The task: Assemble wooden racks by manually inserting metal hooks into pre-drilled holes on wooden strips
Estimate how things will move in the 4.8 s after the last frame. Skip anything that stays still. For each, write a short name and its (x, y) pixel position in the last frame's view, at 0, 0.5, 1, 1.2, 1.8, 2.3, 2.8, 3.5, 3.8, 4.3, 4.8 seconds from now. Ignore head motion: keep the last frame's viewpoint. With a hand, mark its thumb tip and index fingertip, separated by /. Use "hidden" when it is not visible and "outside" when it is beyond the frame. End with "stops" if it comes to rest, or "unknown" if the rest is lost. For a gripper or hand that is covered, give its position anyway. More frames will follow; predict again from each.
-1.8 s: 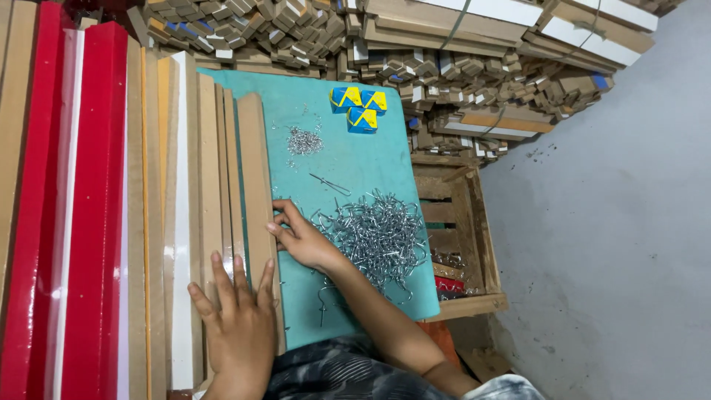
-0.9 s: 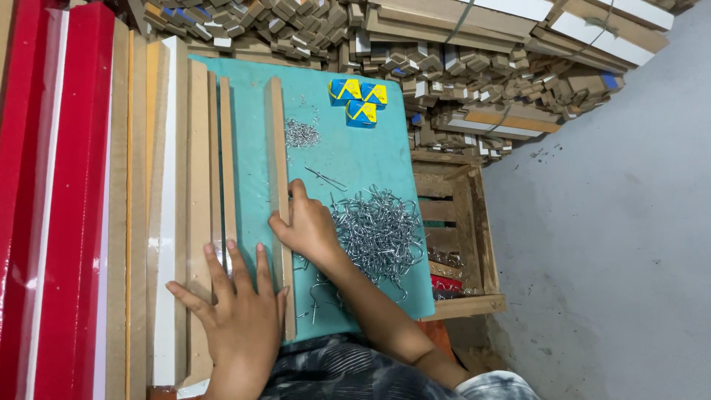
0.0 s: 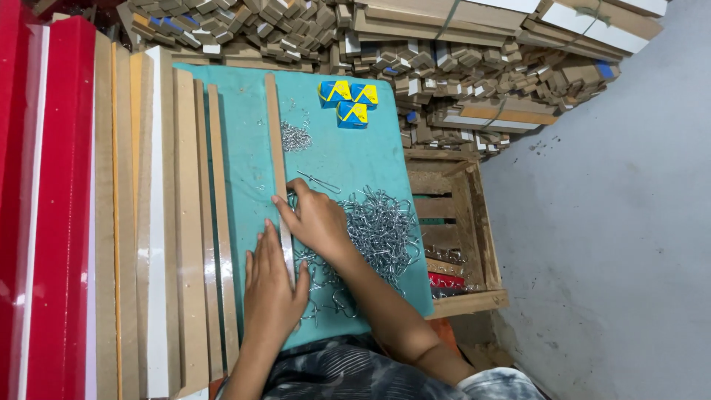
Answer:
small metal screw eye: hidden hidden hidden (300, 129) (285, 119) (275, 110) (277, 115) (274, 118) stops
left hand: (303, 264)/(269, 224) (298, 276)/(278, 232) (309, 267)/(285, 220) (314, 236)/(286, 186) (291, 157)/(262, 120) (291, 149)/(260, 108) (290, 149)/(264, 110) (286, 148)/(265, 112) (285, 144)/(265, 112) (291, 150)/(266, 114) (290, 147)/(266, 116)
right hand: (275, 199)/(288, 192) (302, 146)/(298, 129) (302, 139)/(306, 137) (302, 133)/(305, 133) (289, 118)/(285, 109) (272, 115)/(270, 105) (281, 116)/(281, 111) (275, 119)/(280, 118) (277, 125)/(282, 122) (272, 125)/(263, 110) (270, 123)/(278, 124)

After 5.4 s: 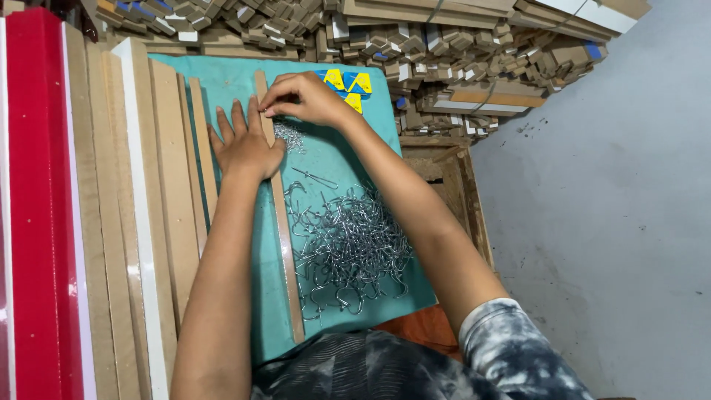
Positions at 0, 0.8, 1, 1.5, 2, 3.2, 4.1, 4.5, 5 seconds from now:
right hand: (263, 114)/(258, 109) (263, 120)/(253, 104) (265, 117)/(263, 112) (265, 120)/(268, 113) (266, 118)/(265, 116) (258, 119)/(269, 118) (262, 116)/(270, 116) (280, 116)/(274, 110) (268, 114)/(270, 113)

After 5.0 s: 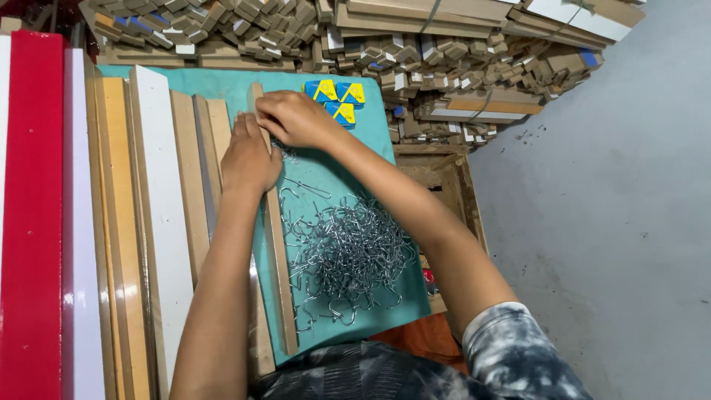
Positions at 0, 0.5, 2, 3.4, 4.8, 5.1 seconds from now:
light brown wooden strip: (273, 213) (274, 212) (262, 194) (258, 183) (292, 190) (282, 186)
left hand: (274, 149)/(248, 116) (277, 150)/(250, 116) (262, 132)/(245, 102) (259, 115)/(242, 96) (283, 206)/(286, 180) (321, 281)/(291, 240)
right hand: (259, 122)/(261, 121) (268, 125)/(261, 115) (290, 153)/(293, 138) (297, 143)/(294, 141) (306, 165)/(306, 161) (305, 164)/(308, 157)

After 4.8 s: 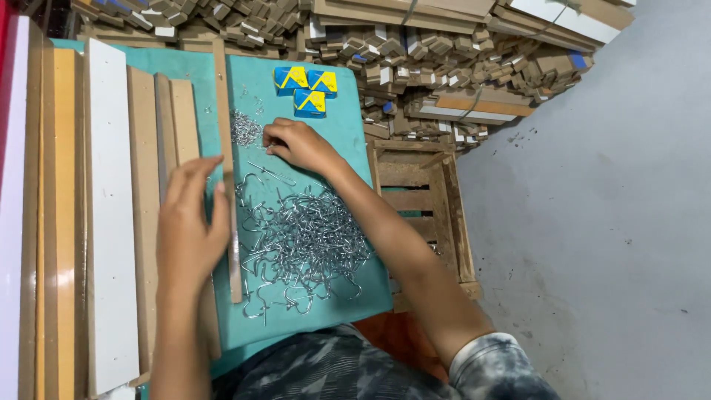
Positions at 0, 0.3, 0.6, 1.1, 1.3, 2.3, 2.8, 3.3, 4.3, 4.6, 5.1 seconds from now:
light brown wooden strip: (228, 169) (227, 166) (226, 162) (238, 150) (269, 147) (276, 149) stops
small metal screw eye: hidden hidden hidden (271, 171) (278, 190) (279, 221) stops
left hand: (216, 184)/(222, 159) (264, 265)/(234, 222) (245, 263)/(223, 226) (255, 251)/(211, 216) (279, 243)/(237, 207) (292, 243)/(256, 207) (297, 249)/(248, 209) (291, 251)/(252, 214) (290, 257)/(247, 214) (293, 251)/(247, 217) (289, 256)/(248, 215)
right hand: (268, 151)/(268, 147) (267, 150)/(270, 143) (271, 140)/(273, 140) (277, 179)/(273, 168) (281, 195)/(279, 189) (281, 228)/(287, 231) (283, 247)/(279, 218) (282, 224)/(284, 223) (285, 231)/(278, 224) (278, 226)/(289, 236) (288, 228)/(273, 218)

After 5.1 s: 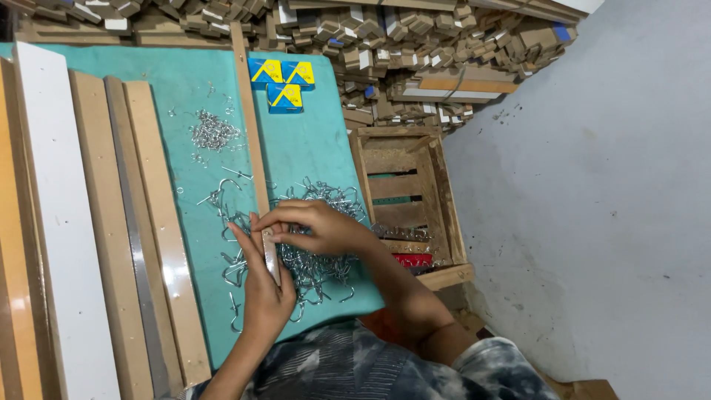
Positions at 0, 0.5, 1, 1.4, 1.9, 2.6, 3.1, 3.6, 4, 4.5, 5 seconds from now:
right hand: (275, 236)/(258, 227) (264, 236)/(276, 246) (271, 239)/(260, 234) (263, 232)/(277, 245) (270, 239)/(260, 235) (262, 235)/(275, 242) (261, 238)/(263, 237) (266, 243)/(268, 239) (264, 242)/(259, 237) (262, 232)/(273, 248) (265, 243)/(260, 238)

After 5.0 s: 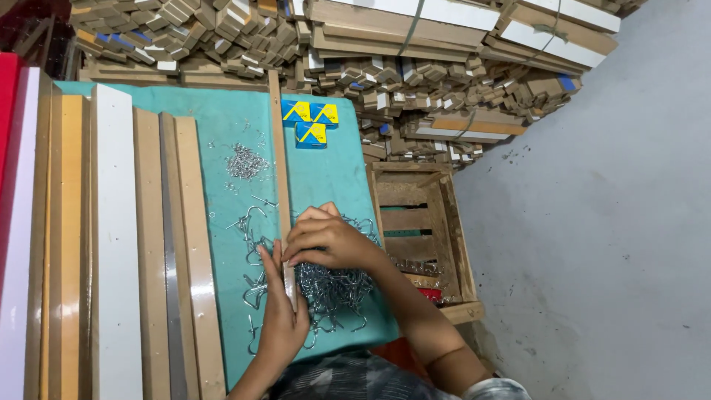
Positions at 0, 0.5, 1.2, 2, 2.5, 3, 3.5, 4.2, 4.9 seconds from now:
light brown wooden strip: (282, 189) (283, 187) (278, 190) (252, 196) (254, 196) (253, 191) (254, 186) stops
metal hook: hidden hidden hidden (337, 224) (313, 235) (265, 285) (269, 267) (270, 266) (263, 270)
left hand: (300, 289)/(259, 249) (305, 289)/(259, 251) (296, 292)/(256, 248) (265, 299)/(208, 240) (261, 295)/(195, 243) (262, 288)/(197, 230) (258, 286)/(197, 224) (260, 285)/(200, 221) (255, 284)/(188, 228)
right hand: (290, 265)/(285, 260) (287, 258)/(294, 268) (279, 268)/(275, 265) (341, 228)/(341, 222) (318, 251)/(318, 244) (278, 277)/(272, 272) (275, 267)/(273, 261) (277, 263)/(276, 260) (265, 271)/(267, 265)

